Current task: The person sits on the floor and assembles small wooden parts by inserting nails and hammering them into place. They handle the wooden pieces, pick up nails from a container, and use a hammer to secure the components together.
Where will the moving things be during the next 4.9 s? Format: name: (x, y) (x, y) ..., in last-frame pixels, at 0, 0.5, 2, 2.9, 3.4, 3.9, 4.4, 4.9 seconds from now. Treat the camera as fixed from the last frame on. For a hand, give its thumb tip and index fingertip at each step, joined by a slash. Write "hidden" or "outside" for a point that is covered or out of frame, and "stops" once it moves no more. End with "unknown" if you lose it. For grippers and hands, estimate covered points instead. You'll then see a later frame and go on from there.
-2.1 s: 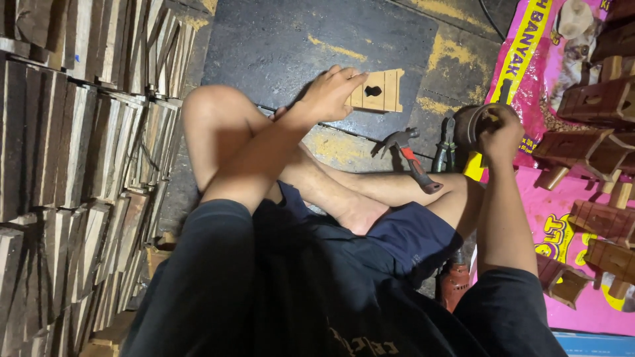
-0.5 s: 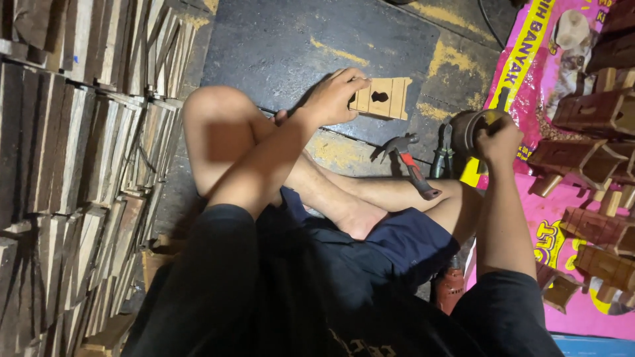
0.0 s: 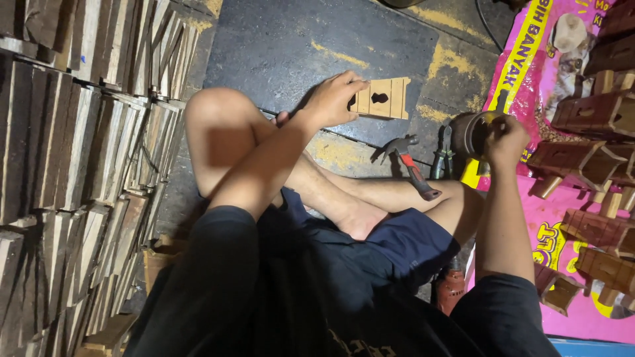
claw hammer with red and black handle: (407, 161) (407, 161) hidden (406, 124) (377, 119) (381, 121) (396, 129) (393, 127)
left hand: (351, 113)/(367, 84) (348, 110)/(367, 83) (350, 108)/(365, 87) (348, 105)/(364, 87) (348, 104)/(365, 85) (343, 108)/(362, 83) (353, 115)/(358, 96) (353, 110)/(362, 92)
right hand: (496, 135)/(495, 122) (492, 125)/(486, 116) (370, 125)/(366, 102) (400, 142)/(409, 130) (379, 138)/(381, 119) (381, 136)/(380, 139) (394, 144)/(387, 152) (390, 141)/(382, 153)

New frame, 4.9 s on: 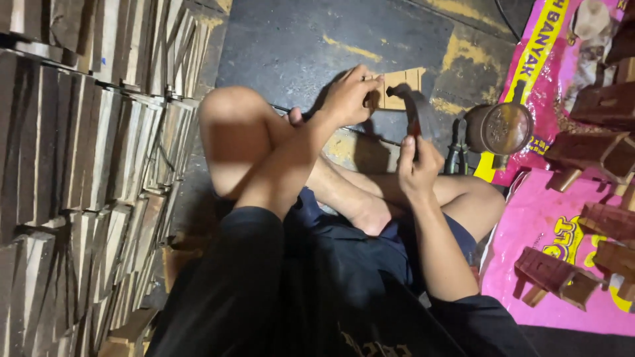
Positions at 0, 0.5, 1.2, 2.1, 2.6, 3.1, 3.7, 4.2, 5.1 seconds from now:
light wooden box with keyhole cutout: (398, 88) (402, 98) (386, 101) (390, 106) (401, 116) (408, 120) (401, 111) (401, 108) (394, 116)
claw hammer with red and black handle: (415, 125) (403, 129) (444, 155) stops
left hand: (370, 107)/(379, 89) (377, 117)/(384, 93) (362, 83)/(375, 63) (368, 132)/(383, 97) (369, 131)/(397, 104) (375, 134)/(401, 99) (374, 136)/(395, 89) (374, 132)/(388, 77) (375, 138)/(388, 94)
right hand: (411, 139)/(402, 152) (401, 147)/(401, 135) (441, 168)/(449, 158) (493, 154)/(506, 151) (511, 151)/(515, 137) (524, 145)/(527, 141) (393, 125)/(396, 126) (391, 126)/(393, 127) (386, 133)/(399, 115)

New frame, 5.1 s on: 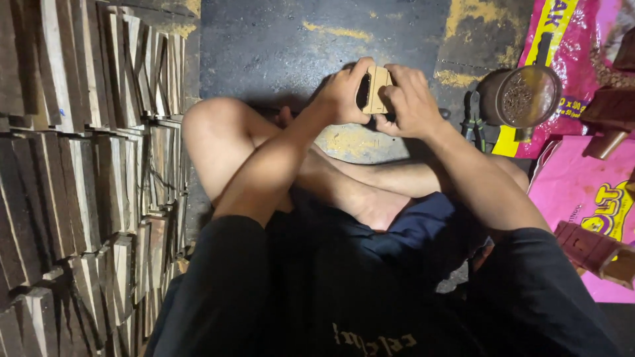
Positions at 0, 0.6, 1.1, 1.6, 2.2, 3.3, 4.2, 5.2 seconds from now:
light wooden box with keyhole cutout: (381, 90) (382, 92) (383, 92) (393, 88) (388, 90) (382, 90) (393, 87) (392, 82)
claw hammer with red and black handle: (443, 115) (443, 115) (443, 115) (443, 115) (443, 115) (443, 115) (443, 115) (416, 127)
left hand: (365, 117)/(371, 66) (364, 115)/(373, 58) (369, 115)/(377, 67) (367, 117)/(373, 67) (370, 119)/(372, 64) (371, 113)/(372, 67) (374, 105)/(370, 66) (379, 111)/(367, 65)
right hand: (374, 111)/(386, 88) (375, 111)/(391, 96) (376, 111)/(392, 98) (381, 114)/(379, 104) (380, 114)/(387, 75) (375, 108)/(389, 97) (378, 133)/(374, 108) (410, 144)/(430, 124)

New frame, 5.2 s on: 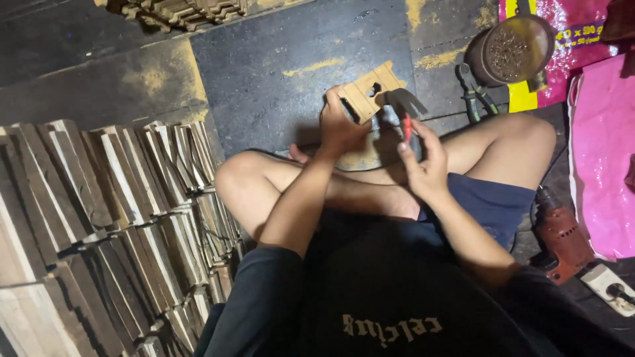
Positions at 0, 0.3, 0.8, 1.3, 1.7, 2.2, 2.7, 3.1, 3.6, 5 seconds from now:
claw hammer with red and black handle: (407, 124) (415, 84) (434, 85) (434, 85) (434, 85) (434, 85) (439, 78) (443, 72) (399, 133) (395, 129)
left hand: (371, 120)/(344, 87) (367, 125)/(343, 80) (358, 125)/(355, 87) (356, 118)/(355, 85) (366, 121)/(359, 84) (362, 116)/(365, 97) (358, 119)/(362, 101) (358, 121)/(361, 102) (361, 122)/(359, 103) (358, 124)/(356, 105)
right hand: (400, 144)/(412, 121) (414, 107)/(424, 82) (378, 128)/(365, 89) (376, 118)/(374, 93) (381, 117)/(378, 91) (376, 116)/(383, 95) (412, 100)/(429, 66) (453, 89)/(455, 88) (405, 158)/(406, 133) (402, 155)/(401, 132)

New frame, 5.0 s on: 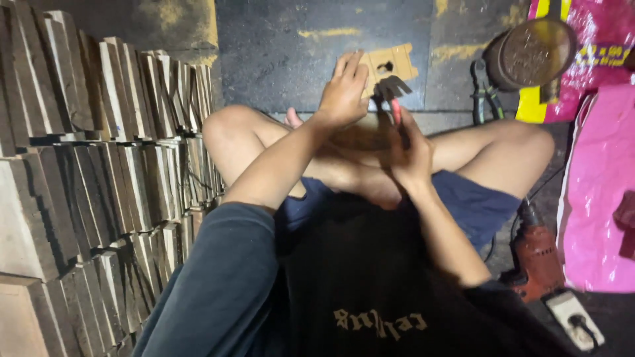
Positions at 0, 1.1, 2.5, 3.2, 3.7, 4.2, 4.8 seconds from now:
light wooden box with keyhole cutout: (385, 68) (371, 83) (391, 83) (370, 77) (383, 70) (387, 68) (388, 68)
claw hammer with red and black handle: (395, 107) (476, 104) (446, 116) stops
left hand: (360, 98)/(361, 77) (327, 88)/(352, 65) (376, 105)/(408, 70) (376, 102)/(328, 60) (388, 93)/(353, 49) (390, 97)/(359, 48) (391, 95)/(362, 49)
right hand: (395, 134)/(399, 108) (468, 130)/(483, 110) (545, 68)/(553, 54) (588, 48)/(583, 26) (430, 85)/(425, 71) (398, 82)/(393, 76) (395, 83)/(390, 80)

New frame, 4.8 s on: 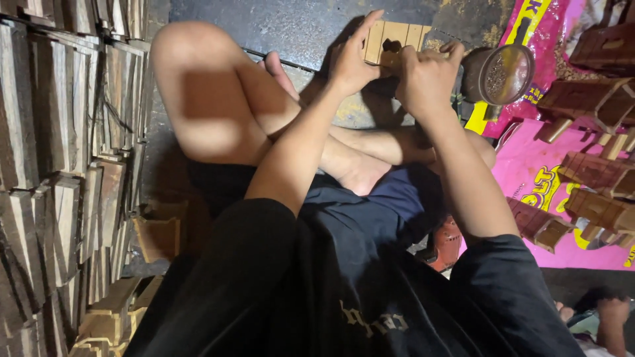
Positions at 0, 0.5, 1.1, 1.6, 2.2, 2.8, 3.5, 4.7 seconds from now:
light wooden box with keyhole cutout: (395, 46) (400, 45) (399, 45) (412, 33) (399, 26) (401, 13) (400, 12) (398, 20)
claw hammer with red and black handle: (431, 115) (431, 115) (431, 115) (432, 109) (435, 101) (407, 33) (406, 30) (447, 33)
left hand: (384, 75)/(380, 12) (393, 79)/(382, 7) (395, 73)/(386, 11) (398, 61)/(377, 32) (363, 39)/(370, 16) (361, 34)/(371, 11) (358, 31)/(366, 7) (359, 33)/(363, 13)
right hand: (410, 64)/(407, 59) (415, 82)/(434, 46) (417, 72)/(435, 71) (413, 79)/(427, 75) (431, 114)/(437, 106) (398, 63)/(405, 46) (396, 63)/(401, 46) (428, 73)/(445, 49)

